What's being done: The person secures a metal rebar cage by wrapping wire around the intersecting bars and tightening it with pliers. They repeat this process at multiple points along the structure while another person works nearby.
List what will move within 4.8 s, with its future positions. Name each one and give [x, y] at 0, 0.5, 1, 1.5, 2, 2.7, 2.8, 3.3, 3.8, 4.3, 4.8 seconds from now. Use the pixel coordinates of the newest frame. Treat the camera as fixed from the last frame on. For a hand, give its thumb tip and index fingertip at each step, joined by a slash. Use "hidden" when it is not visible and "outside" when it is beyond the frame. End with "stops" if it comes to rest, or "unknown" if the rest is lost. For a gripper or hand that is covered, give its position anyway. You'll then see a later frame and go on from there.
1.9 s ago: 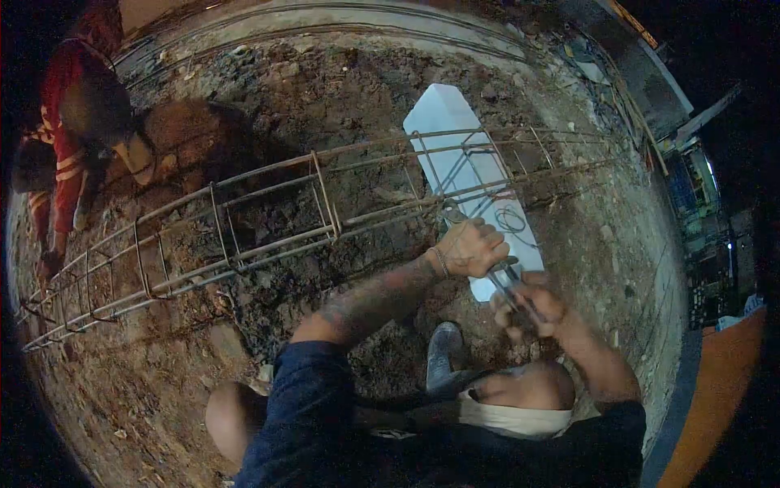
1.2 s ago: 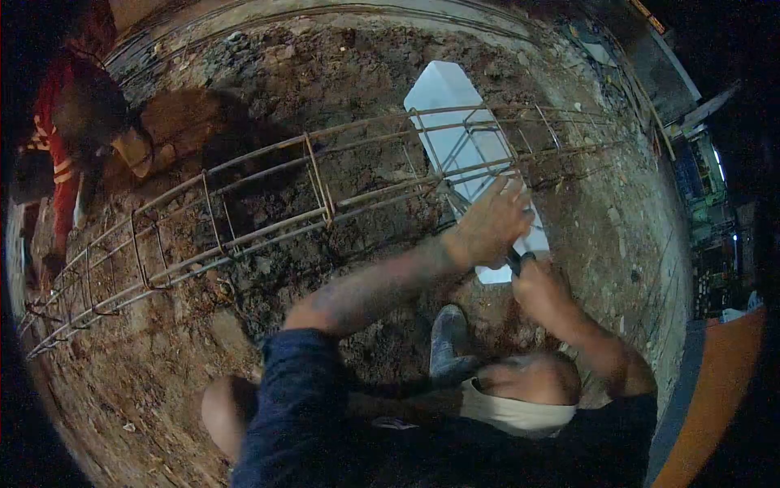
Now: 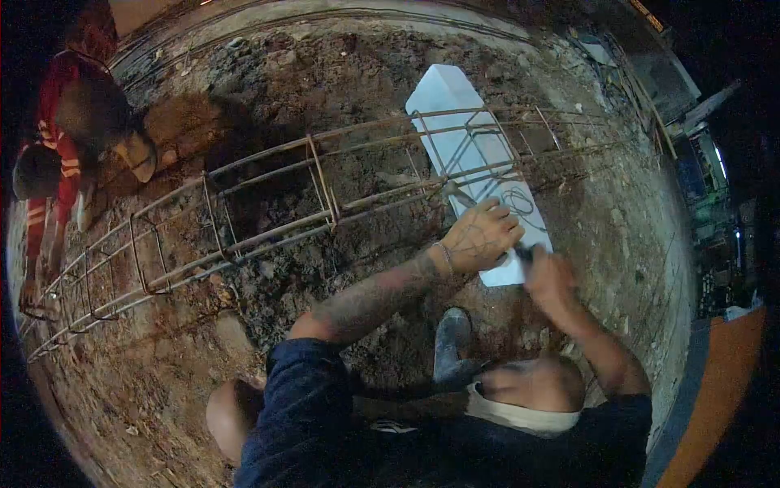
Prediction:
long-handled metal pliers: [507, 239] [493, 284] [469, 296] [499, 302] [478, 299] stops
coiled thin tie wire: [517, 203] [517, 203] [517, 203] [517, 203] [534, 217] [526, 214] [511, 215] [473, 224] [463, 175] [423, 128] [419, 126]
left hand: [503, 239]/[511, 229] [480, 285]/[500, 267] [425, 223]/[421, 219] [471, 259]/[477, 236] [530, 224]/[543, 204] [511, 233]/[516, 226] [507, 227]/[518, 217] [501, 290]/[502, 191] [492, 221]/[468, 207] [419, 105]/[414, 103] [429, 95]/[421, 93]
right hand: [526, 262]/[535, 258] [500, 305]/[505, 295] [503, 373]/[502, 362] [524, 332]/[523, 324] [573, 238]/[569, 233] [593, 139]/[581, 144] [595, 115]/[584, 124] outside/[527, 11] [470, 144]/[476, 154] [436, 126]/[438, 134] [438, 135]/[436, 142]

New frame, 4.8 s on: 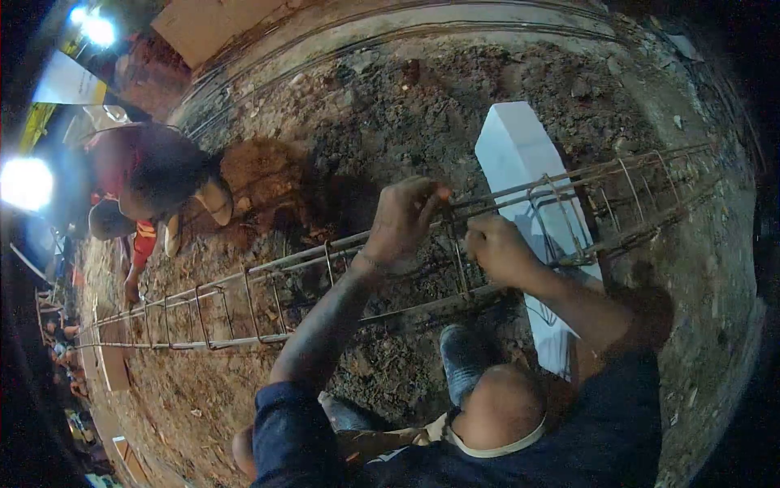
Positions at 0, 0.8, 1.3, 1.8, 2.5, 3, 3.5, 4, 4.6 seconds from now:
coiled thin tie wire: [456, 215] [457, 219] [449, 217] [452, 212] [445, 186] [424, 180] hidden hidden [420, 179]
left hand: [444, 199]/[441, 190] [450, 227]/[441, 199] [427, 225]/[436, 214] [432, 210]/[442, 204] [427, 215]/[433, 196] [436, 208]/[435, 195] [442, 199]/[437, 194] [451, 189]/[451, 193] [423, 188]/[433, 189]
right hand: [471, 234]/[471, 240] [473, 226]/[467, 226] [465, 231]/[475, 235] [466, 247]/[472, 240] [451, 170]/[455, 160] [425, 168]/[424, 156] [439, 187]/[432, 181] [483, 383]/[486, 374] [501, 451]/[514, 437]

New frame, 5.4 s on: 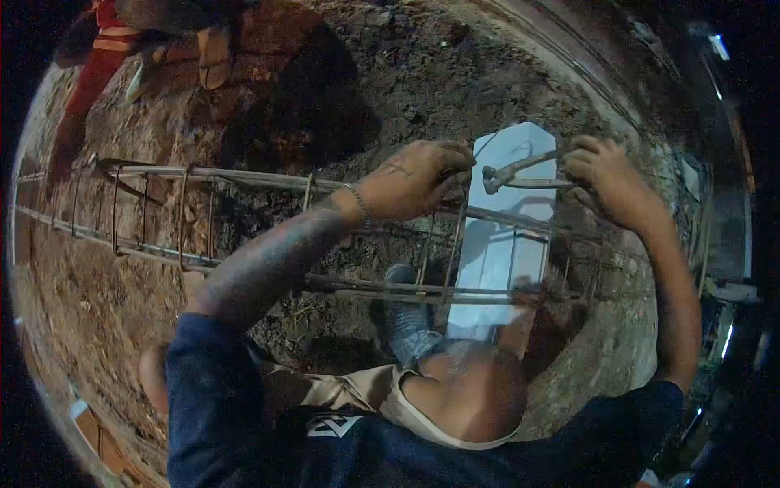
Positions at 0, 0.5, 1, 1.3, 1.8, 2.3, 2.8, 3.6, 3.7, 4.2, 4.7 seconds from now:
long-handled metal pliers: [534, 172] [505, 160] [501, 151] [489, 131] [500, 94] [497, 86] [504, 114] [484, 111] [483, 108] [490, 106] [429, 112]
coiled thin tie wire: [480, 149] [478, 168] [479, 160] [471, 126] [457, 73] hidden hidden hidden hidden hidden hidden
left hand: [467, 175]/[468, 167] [469, 174]/[476, 166] [464, 169]/[472, 159] [477, 165]/[473, 154] [530, 151]/[512, 160] [524, 146]/[517, 151] [528, 145]/[512, 156] [510, 145]/[482, 144] [522, 141]/[497, 152] [518, 132]/[501, 131] [466, 135]/[468, 128]
right hand: [579, 191]/[574, 172] [555, 147]/[542, 136] [536, 114]/[526, 103] [522, 86]/[513, 78] [568, 52]/[554, 56] outside/[534, 12] [597, 58]/[584, 71] [522, 40]/[514, 54] [545, 31]/[529, 45] [525, 22]/[523, 47] [431, 45]/[430, 57]

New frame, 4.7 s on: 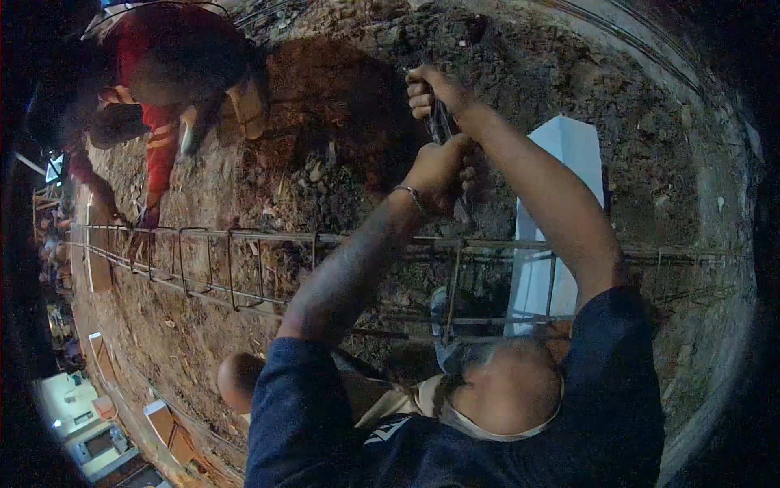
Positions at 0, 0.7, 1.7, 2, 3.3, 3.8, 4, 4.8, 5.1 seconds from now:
long-handled metal pliers: [442, 132] [472, 124] [460, 169] [432, 135] [133, 399] [379, 439] [390, 413] stops
coiled thin tie wire: hidden hidden hidden hidden [223, 372] [342, 409] [362, 391] [375, 424] [380, 414]
left hand: [470, 157]/[475, 146] [486, 150]/[480, 156] [496, 169]/[477, 151] [488, 157]/[480, 153] [287, 447]/[292, 426] [378, 389]/[383, 381] [370, 370]/[381, 360] [348, 403]/[347, 392] [344, 389]/[367, 359]
right hand: [411, 66]/[414, 79] outside/[453, 26] outside/[436, 49] [384, 47]/[378, 49] outside [502, 448]/[532, 425] [493, 402]/[480, 393] [473, 447]/[468, 428] [454, 416]/[443, 398]

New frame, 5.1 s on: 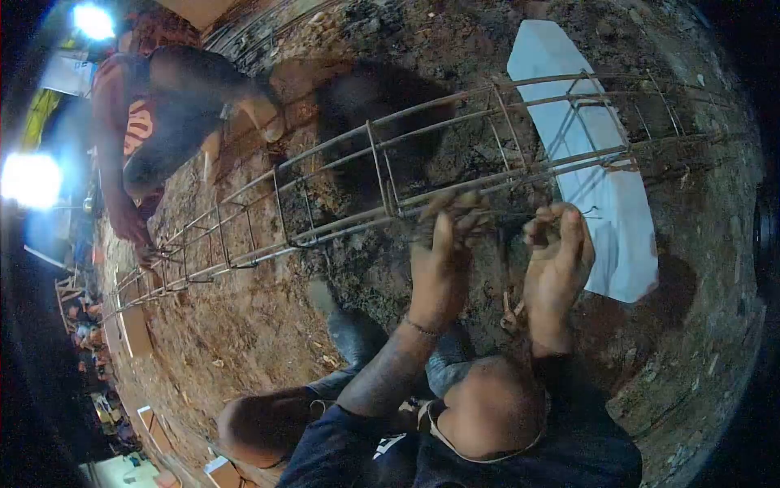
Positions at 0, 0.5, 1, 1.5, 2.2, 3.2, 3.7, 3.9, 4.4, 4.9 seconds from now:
coiled thin tie wire: [502, 218] [465, 238] [428, 257] [392, 207] [401, 221] [397, 207] [391, 205] [394, 210] [399, 216] [400, 207]
left hand: [446, 216]/[457, 194] [444, 274]/[437, 270] [480, 347]/[473, 321] [389, 204]/[380, 180] [386, 261]/[386, 231] [371, 214]/[382, 206] [378, 202]/[383, 189] [370, 197]/[368, 192] [375, 229]/[374, 200] [357, 222]/[357, 193]
right hand: [579, 211]/[556, 206] [556, 198]/[536, 193] [454, 247]/[447, 241] [420, 209]/[412, 208] [441, 215]/[417, 207] [390, 223]/[400, 213] [391, 218]/[400, 215] [397, 225]/[404, 214] [411, 232]/[414, 222] [413, 220]/[426, 202]

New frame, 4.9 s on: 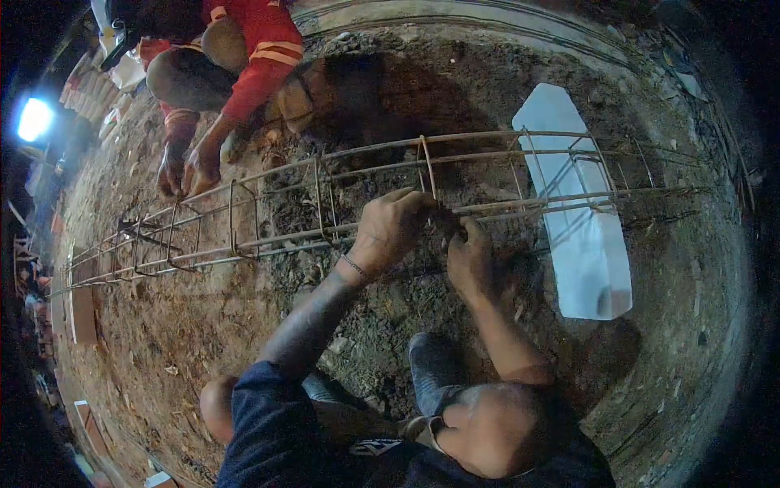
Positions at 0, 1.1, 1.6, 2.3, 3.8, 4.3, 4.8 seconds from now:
long-handled metal pliers: [509, 310] [509, 310] [509, 310] [509, 310] [509, 293] [447, 284] [434, 275]
coiled thin tie wire: [446, 216] [444, 216] [411, 189] [423, 198] [416, 214] [380, 205] [360, 204]
left hand: [415, 220]/[420, 193] [431, 239]/[435, 212] [428, 203]/[411, 187] [416, 190]/[413, 188] [411, 202]/[403, 203] [399, 216]/[397, 194] [395, 228]/[398, 200]
right hand: [448, 232]/[457, 219] [470, 230]/[463, 219] [417, 186]/[416, 177] [514, 290]/[509, 279] [521, 336]/[517, 325] [444, 308]/[443, 299] [431, 296]/[431, 296]

